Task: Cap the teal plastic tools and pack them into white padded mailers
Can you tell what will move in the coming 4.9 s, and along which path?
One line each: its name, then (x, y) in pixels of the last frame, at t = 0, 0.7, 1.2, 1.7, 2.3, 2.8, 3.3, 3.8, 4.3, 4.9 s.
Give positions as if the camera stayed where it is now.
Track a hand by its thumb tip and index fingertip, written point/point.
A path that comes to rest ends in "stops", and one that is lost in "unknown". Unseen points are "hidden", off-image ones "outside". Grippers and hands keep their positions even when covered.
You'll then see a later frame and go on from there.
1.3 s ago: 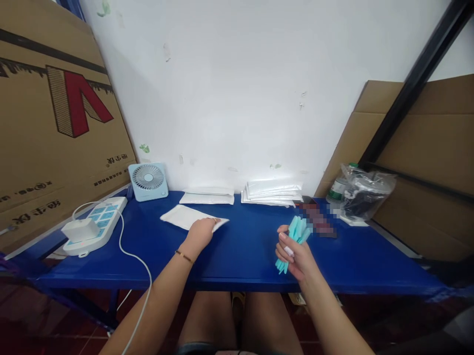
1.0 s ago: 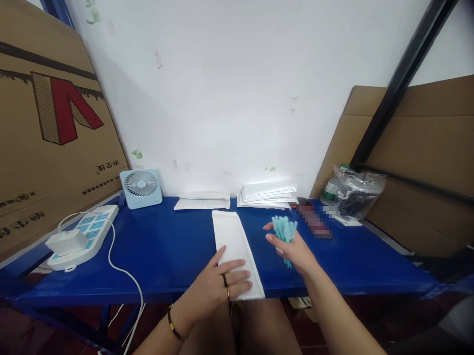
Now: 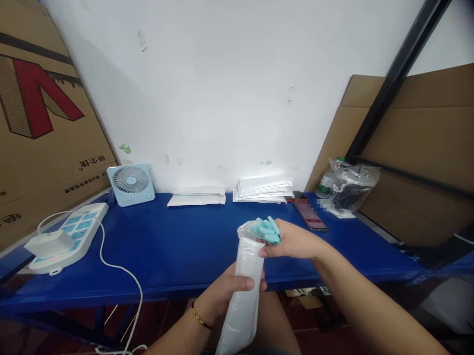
white padded mailer: (245, 288) (255, 305) (256, 299) (257, 283) (240, 225) (262, 181) stops
bunch of teal plastic tools: (267, 232) (274, 232) (259, 253) hidden hidden hidden hidden hidden hidden hidden
white padded mailer: (199, 194) (199, 194) (199, 194) (199, 194) (199, 194) (199, 194) (199, 191) (228, 216) (225, 205) (209, 192)
left hand: (254, 287)/(266, 269) (261, 311)/(275, 278) (253, 306)/(274, 276) (254, 265)/(261, 264) (241, 222)/(256, 227) (221, 206)/(230, 208) (203, 197)/(212, 201) (205, 197)/(199, 193) (210, 180)/(204, 171) (197, 161)/(193, 152)
right hand: (264, 256)/(263, 250) (255, 236)/(254, 237) (260, 228)/(247, 235) (263, 219)/(262, 223) (271, 199)/(265, 198) (276, 166)/(277, 165) (222, 193)/(217, 190) (255, 235)/(249, 213) (249, 244)/(246, 210) (238, 227)/(237, 221)

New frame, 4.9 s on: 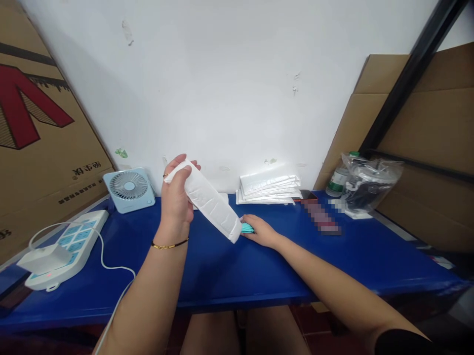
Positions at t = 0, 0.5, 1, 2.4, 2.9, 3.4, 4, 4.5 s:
white padded mailer: (207, 200) (167, 184) (166, 230) stops
bunch of teal plastic tools: (247, 228) (241, 223) (241, 229) (248, 241) stops
left hand: (190, 168)/(186, 157) (152, 156)/(141, 138) (220, 225)/(220, 211) (233, 219)/(234, 217) (241, 224)/(238, 226) (241, 221)/(239, 222) (234, 218)/(235, 218) (244, 227)/(243, 229)
right hand: (242, 234)/(240, 227) (253, 230)/(249, 226) (251, 240)/(250, 228) (262, 218)/(264, 217) (259, 223)/(260, 222) (259, 233)/(260, 230) (263, 215)/(267, 215) (263, 227)/(263, 227)

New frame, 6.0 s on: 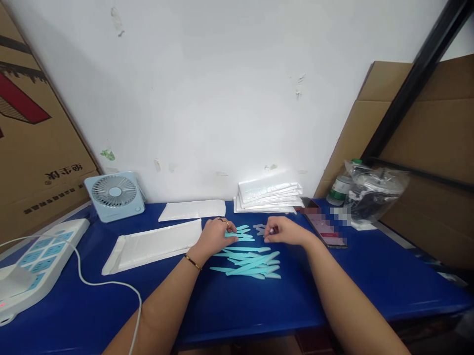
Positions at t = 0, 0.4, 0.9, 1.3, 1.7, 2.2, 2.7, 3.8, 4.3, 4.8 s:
left hand: (237, 239)/(235, 233) (237, 238)/(236, 240) (239, 241)/(237, 241) (244, 245)/(242, 246) (233, 232)/(233, 230) (245, 244)/(238, 249) (230, 235)/(228, 229) (247, 257)/(243, 254) (235, 234)/(234, 229) (239, 244)/(236, 248)
right hand: (266, 241)/(266, 237) (262, 241)/(264, 238) (274, 263)/(269, 252) (264, 249)/(265, 245) (268, 229)/(270, 228) (264, 248)/(265, 244) (265, 232)/(266, 229) (266, 259)/(265, 254) (266, 228)/(266, 227) (262, 248)/(262, 246)

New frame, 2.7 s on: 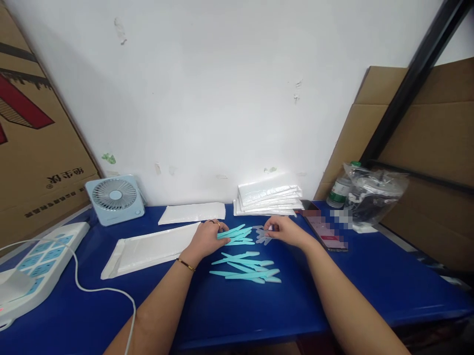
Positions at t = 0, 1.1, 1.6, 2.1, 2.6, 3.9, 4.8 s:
left hand: (230, 239)/(228, 233) (247, 261)/(243, 257) (235, 237)/(234, 233) (239, 248)/(236, 251) (247, 273)/(242, 265) (232, 239)/(228, 241) (234, 236)/(231, 239)
right hand: (265, 235)/(266, 232) (266, 262)/(265, 258) (266, 231)/(266, 230) (262, 252)/(262, 249) (265, 237)/(266, 239) (263, 235)/(267, 239) (260, 231)/(258, 228)

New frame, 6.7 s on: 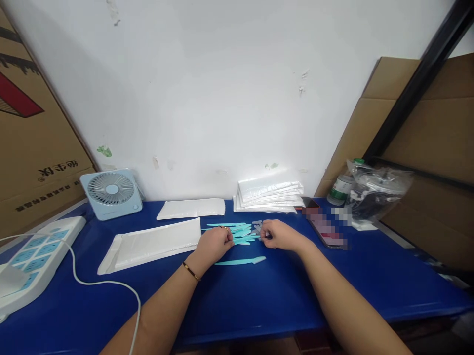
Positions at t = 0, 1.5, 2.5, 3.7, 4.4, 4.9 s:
left hand: (233, 242)/(230, 243) (232, 238)/(231, 241) (237, 242)/(236, 245) (235, 233)/(232, 240) (235, 239)/(235, 232) (232, 231)/(232, 236)
right hand: (269, 241)/(266, 241) (266, 236)/(264, 237) (266, 235)/(261, 235) (262, 222)/(263, 227) (273, 227)/(275, 227) (268, 216)/(271, 214)

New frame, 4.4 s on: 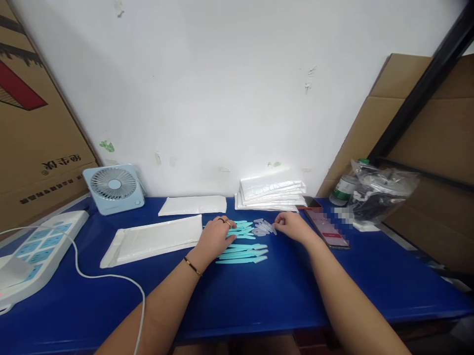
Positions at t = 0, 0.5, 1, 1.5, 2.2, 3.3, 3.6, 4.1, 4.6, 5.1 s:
left hand: (235, 236)/(236, 229) (233, 228)/(232, 233) (237, 228)/(234, 233) (234, 226)/(233, 230) (235, 227)/(234, 232) (233, 236)/(231, 239) (234, 237)/(233, 240) (232, 235)/(233, 234) (232, 235)/(230, 238) (233, 235)/(231, 238)
right hand: (274, 225)/(276, 225) (269, 214)/(272, 212) (270, 213)/(273, 212) (265, 218)/(265, 215) (260, 224)/(261, 223) (259, 243)/(261, 240) (258, 239)/(255, 237) (267, 233)/(264, 233) (259, 232)/(260, 235) (258, 233)/(257, 237)

